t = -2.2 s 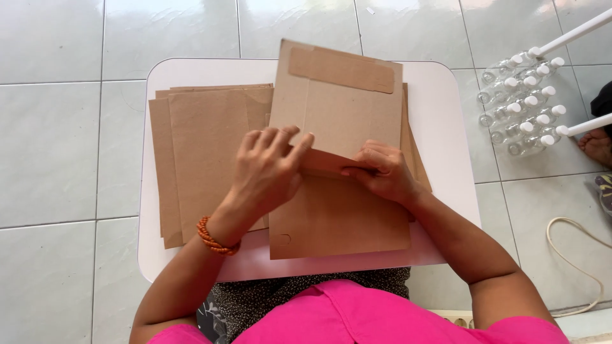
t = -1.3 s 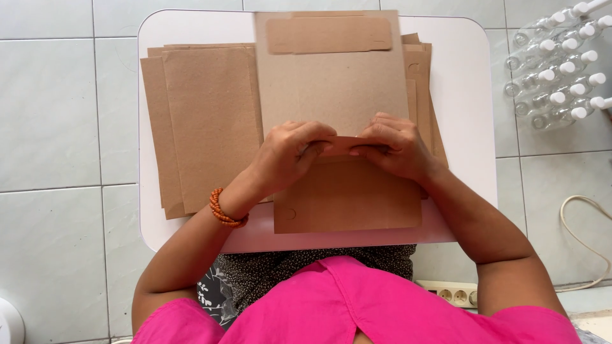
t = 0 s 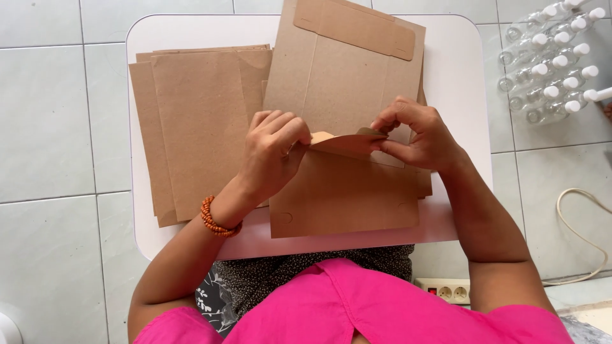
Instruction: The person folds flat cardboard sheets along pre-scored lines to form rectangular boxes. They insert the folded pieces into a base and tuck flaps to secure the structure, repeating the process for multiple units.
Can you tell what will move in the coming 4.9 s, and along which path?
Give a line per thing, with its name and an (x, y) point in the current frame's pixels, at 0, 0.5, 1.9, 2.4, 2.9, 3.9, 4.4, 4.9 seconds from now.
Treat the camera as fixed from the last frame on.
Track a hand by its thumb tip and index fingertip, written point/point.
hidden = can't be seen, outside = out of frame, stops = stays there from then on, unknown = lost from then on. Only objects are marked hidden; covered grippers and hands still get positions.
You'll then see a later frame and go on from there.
grey-brown cardboard box blank with folded flaps: (344, 88) (329, 75) (332, 77) (336, 73) (336, 91) (334, 96) stops
left hand: (309, 137)/(301, 145) (299, 144)/(299, 145) (302, 144)/(295, 141) (305, 124)/(303, 130) (296, 146)/(309, 152) (303, 159)/(310, 161) stops
right hand: (370, 146)/(376, 133) (362, 138)/(371, 139) (361, 139)/(375, 143) (360, 137)/(371, 140) (364, 151)/(363, 150) (339, 149)/(321, 150) (375, 128)/(336, 120) (375, 147)/(356, 153)

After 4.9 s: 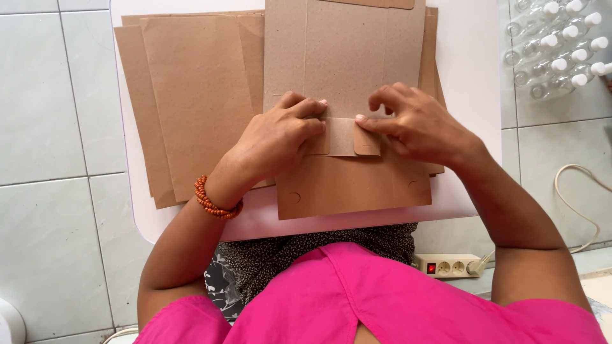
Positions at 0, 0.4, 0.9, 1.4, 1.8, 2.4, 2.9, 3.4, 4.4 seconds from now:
grey-brown cardboard box blank with folded flaps: (342, 65) (344, 66) (345, 57) (344, 51) stops
left hand: (312, 135)/(320, 137) (302, 137)/(318, 136) (314, 120)/(313, 110) (313, 105)/(326, 97) (307, 105)/(319, 77) (362, 162)/(372, 113) (350, 182)/(342, 115) (337, 160)/(309, 98) (334, 154)/(317, 97)
right hand: (384, 121)/(364, 127) (352, 127)/(340, 123) (372, 142)/(366, 111) (372, 115)/(368, 110) (369, 100)/(371, 81) (377, 93)/(375, 86) (373, 86)/(373, 83) (376, 88)/(376, 87) (376, 102)/(383, 81)

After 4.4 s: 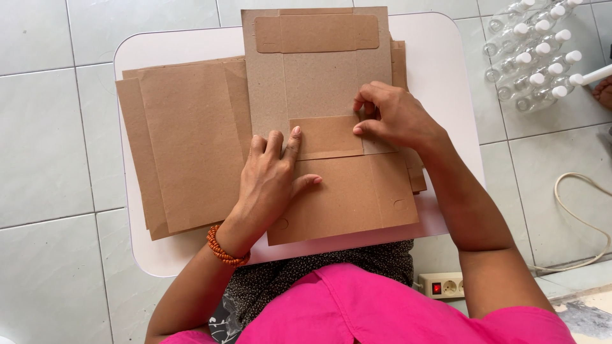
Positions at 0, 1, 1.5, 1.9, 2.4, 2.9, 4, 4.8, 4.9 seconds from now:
grey-brown cardboard box blank with folded flaps: (320, 84) (322, 85) (321, 87) (327, 90) (334, 94) (279, 101) (324, 173) (337, 181) (336, 173)
left hand: (318, 181)/(298, 129) (321, 180)/(299, 131) (340, 153)/(332, 121) (334, 158)/(335, 124) (307, 153)/(338, 128) (209, 122)/(253, 98) (232, 102)/(235, 92) (266, 190)/(241, 175) (266, 171)/(247, 162)
right hand: (355, 130)/(359, 111) (357, 115)/(371, 107) (365, 105)/(370, 104) (374, 107)/(374, 109) (402, 71)/(409, 77) (415, 63)/(421, 69) (376, 103)/(373, 92) (367, 116)/(367, 96) (368, 114)/(368, 96)

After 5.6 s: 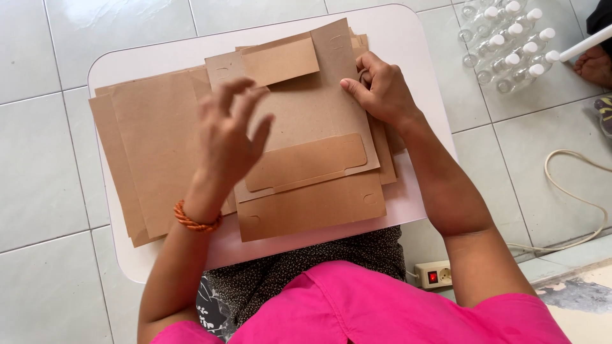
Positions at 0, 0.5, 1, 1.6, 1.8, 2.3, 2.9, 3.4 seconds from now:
left hand: (270, 111)/(264, 92) (314, 168)/(297, 146) (326, 199)/(304, 152) (329, 209)/(314, 175) (330, 210)/(317, 179) (320, 193)/(302, 164) (318, 192)/(306, 162) (312, 185)/(315, 156)

